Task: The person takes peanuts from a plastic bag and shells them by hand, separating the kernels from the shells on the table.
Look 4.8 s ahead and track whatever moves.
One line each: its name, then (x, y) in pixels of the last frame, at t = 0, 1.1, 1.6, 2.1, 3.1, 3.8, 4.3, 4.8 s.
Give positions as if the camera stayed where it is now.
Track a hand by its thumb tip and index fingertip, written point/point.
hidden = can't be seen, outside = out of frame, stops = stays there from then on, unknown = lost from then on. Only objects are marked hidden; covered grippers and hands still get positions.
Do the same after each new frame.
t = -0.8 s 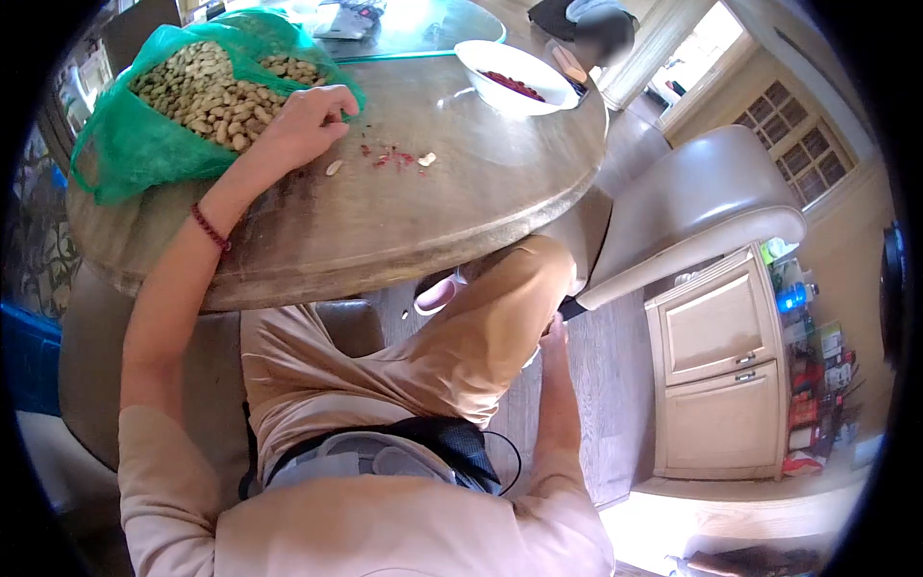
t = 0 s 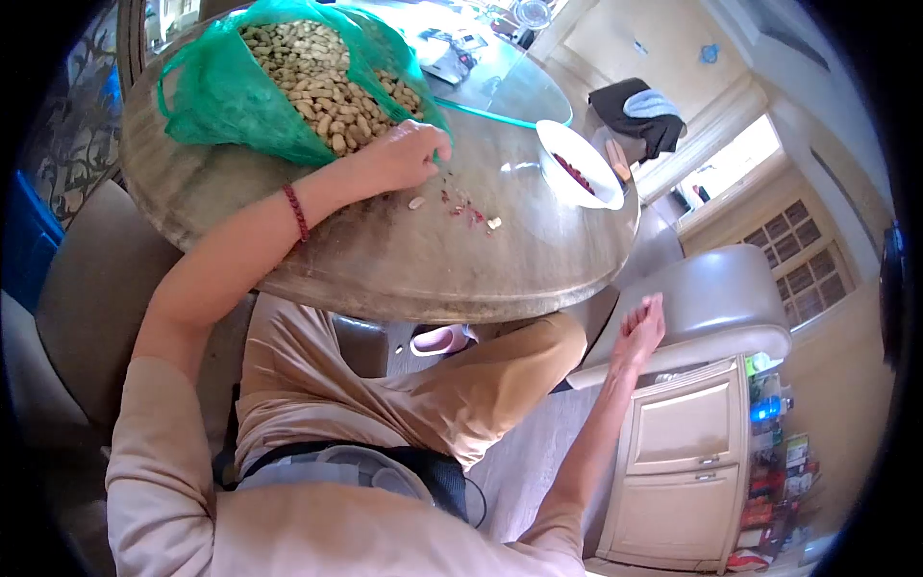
green plastic bag of peanuts: (296, 84) (288, 83) (336, 84) (361, 98) (294, 69) (309, 68) (303, 70) (295, 68)
pale peanut shell piece: (493, 224) (476, 185) (548, 388) (521, 401) hidden hidden hidden hidden
handful of unshelled peanuts: hidden hidden hidden hidden (375, 138) (387, 119) (431, 151) (417, 161)
left hand: (432, 160)/(443, 150) (435, 148)/(444, 140) (418, 140)/(427, 133) (427, 141)/(432, 135) (390, 98)/(390, 95) (374, 142)/(386, 107) (423, 156)/(445, 135) (386, 174)/(423, 145)
right hand: (655, 298)/(645, 307) (480, 192)/(480, 184) (554, 385)/(553, 382) (523, 403)/(523, 397) (435, 162)/(418, 152) (454, 147)/(459, 117) (466, 153)/(460, 115) (461, 163)/(445, 141)

